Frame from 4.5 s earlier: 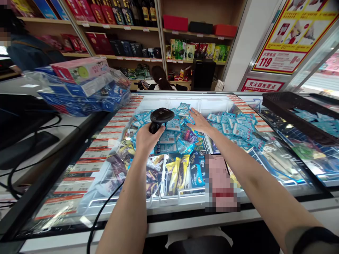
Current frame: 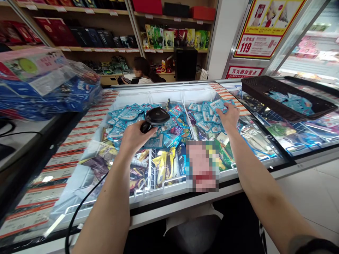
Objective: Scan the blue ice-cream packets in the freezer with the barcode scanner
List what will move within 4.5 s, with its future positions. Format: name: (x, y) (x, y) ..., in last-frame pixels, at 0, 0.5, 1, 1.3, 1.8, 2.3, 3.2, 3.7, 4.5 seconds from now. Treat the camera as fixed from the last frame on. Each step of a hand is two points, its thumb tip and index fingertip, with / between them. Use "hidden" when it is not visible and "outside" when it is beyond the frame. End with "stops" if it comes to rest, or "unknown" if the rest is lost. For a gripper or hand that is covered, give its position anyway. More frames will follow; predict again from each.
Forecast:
black corded barcode scanner: (156, 118) (154, 117) (152, 117) (153, 118) (154, 118) (155, 119) (164, 126) stops
blue ice-cream packet: hidden (170, 124) (170, 124) (171, 125) (175, 124) (178, 124) (184, 117) stops
left hand: (157, 129)/(150, 129) (154, 129)/(148, 128) (153, 128)/(147, 128) (153, 128)/(147, 128) (154, 129)/(148, 128) (156, 130)/(150, 129) (162, 135)/(157, 134) stops
right hand: (219, 108)/(225, 104) (219, 109)/(219, 108) (182, 128)/(176, 121) (182, 124)/(182, 124) (182, 124)/(182, 123) (181, 129)/(181, 121) (190, 119)/(189, 113) stops

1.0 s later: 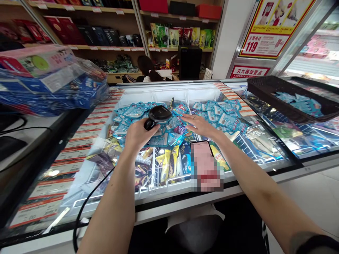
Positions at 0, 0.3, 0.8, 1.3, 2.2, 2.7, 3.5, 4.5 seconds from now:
black corded barcode scanner: (158, 115) (158, 115) (159, 116) (161, 116) (169, 123) (170, 124) (171, 123) (165, 119)
blue ice-cream packet: (175, 123) (176, 123) (180, 122) (182, 122) (189, 116) (188, 116) (189, 116) (213, 102)
left hand: (159, 126)/(153, 126) (159, 126)/(153, 126) (160, 127)/(154, 126) (162, 128)/(155, 126) (167, 133)/(162, 132) (167, 134)/(162, 132) (168, 134)/(164, 131) (165, 130)/(158, 129)
right hand: (187, 126)/(181, 119) (187, 123)/(186, 122) (187, 122)/(187, 122) (186, 128)/(186, 119) (195, 118)/(194, 112) (195, 118)/(194, 112) (195, 118)/(194, 111) (219, 105)/(221, 97)

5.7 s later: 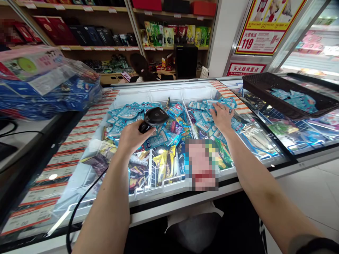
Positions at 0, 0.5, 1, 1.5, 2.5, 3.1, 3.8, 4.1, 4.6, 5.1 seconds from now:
black corded barcode scanner: (154, 118) (146, 115) (132, 111) (127, 116) (151, 122) (151, 121) (158, 124) stops
blue ice-cream packet: hidden hidden hidden hidden (179, 118) (183, 113) (187, 108) (186, 108) (191, 107) (208, 106)
left hand: (155, 129)/(149, 128) (148, 127)/(142, 127) (137, 124)/(131, 126) (132, 127)/(126, 128) (152, 134)/(147, 132) (152, 133)/(146, 133) (157, 136)/(152, 136) stops
right hand: (213, 109)/(213, 105) (199, 113)/(197, 111) (175, 127)/(171, 123) unknown

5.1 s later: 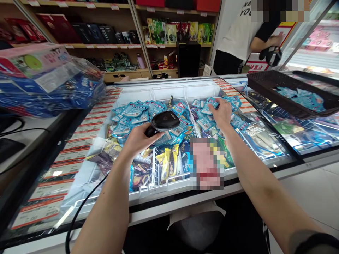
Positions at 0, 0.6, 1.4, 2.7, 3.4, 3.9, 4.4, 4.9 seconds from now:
black corded barcode scanner: (163, 122) (160, 120) (160, 120) (164, 123) (155, 118) (149, 116) (144, 114) (143, 114)
blue ice-cream packet: hidden (182, 122) (182, 113) (183, 112) (197, 116) (204, 106) hidden hidden
left hand: (164, 134)/(158, 133) (160, 131)/(154, 132) (160, 132)/(154, 132) (163, 134)/(157, 133) (156, 130)/(150, 127) (151, 127)/(145, 126) (146, 125)/(141, 126) (145, 125)/(140, 127)
right hand: (211, 104)/(215, 100) (191, 115)/(190, 113) (188, 116)/(192, 114) (190, 113)/(194, 112) (202, 107)/(203, 104) (205, 108)/(207, 104) (178, 124)/(179, 125) (167, 138)/(168, 130)

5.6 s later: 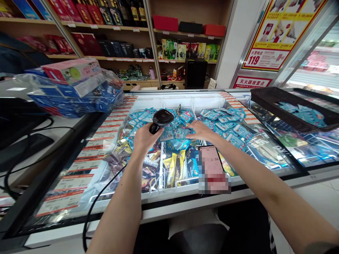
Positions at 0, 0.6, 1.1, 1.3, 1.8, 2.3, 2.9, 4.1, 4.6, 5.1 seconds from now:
black corded barcode scanner: (162, 119) (174, 124) (181, 130) (184, 130) (185, 130) (180, 125) (167, 120) (161, 118) (163, 118) (175, 124)
blue ice-cream packet: (183, 132) (200, 122) (200, 122) (200, 122) (200, 122) (209, 116) (215, 122) hidden hidden hidden
blue ice-cream packet: hidden hidden hidden hidden hidden hidden hidden (175, 122) (182, 122) (198, 116)
left hand: (163, 129)/(158, 130) (173, 135)/(168, 135) (179, 138)/(173, 138) (181, 139)/(176, 137) (183, 139)/(178, 135) (180, 134)/(173, 132) (167, 130)/(161, 129) (163, 128)/(158, 128) (164, 129)/(158, 129) (174, 134)/(168, 132)
right hand: (185, 138)/(186, 129) (205, 125)/(206, 119) (207, 124)/(207, 118) (206, 124)/(207, 118) (207, 124)/(208, 118) (212, 119)/(211, 114) (210, 121)/(210, 119) (177, 120)/(179, 122) (187, 121)/(190, 120) (205, 118)/(207, 117)

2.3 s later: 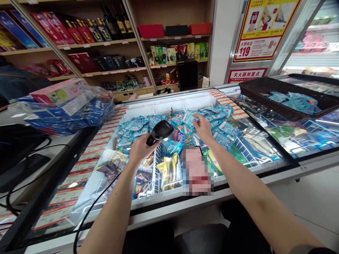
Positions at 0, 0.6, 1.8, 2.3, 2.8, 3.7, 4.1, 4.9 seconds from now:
black corded barcode scanner: (161, 131) (148, 128) (142, 127) (143, 127) (156, 132) (160, 134) (161, 134) (139, 125)
blue ice-cream packet: (190, 119) (197, 124) hidden hidden hidden hidden hidden hidden
blue ice-cream packet: hidden hidden (159, 128) (165, 127) (180, 120) (179, 121) (180, 121) (187, 118)
left hand: (160, 141)/(155, 139) (149, 138)/(144, 138) (144, 137)/(141, 137) (144, 138)/(141, 137) (155, 142)/(151, 139) (158, 143)/(154, 142) (157, 143)/(155, 142) (142, 136)/(139, 136)
right hand: (194, 121)/(193, 116) (192, 124)/(194, 121) (160, 127)/(163, 128) (170, 126)/(173, 125) (186, 121)/(189, 119) (186, 122)/(189, 121) (185, 122)/(189, 121) (187, 121)/(191, 116)

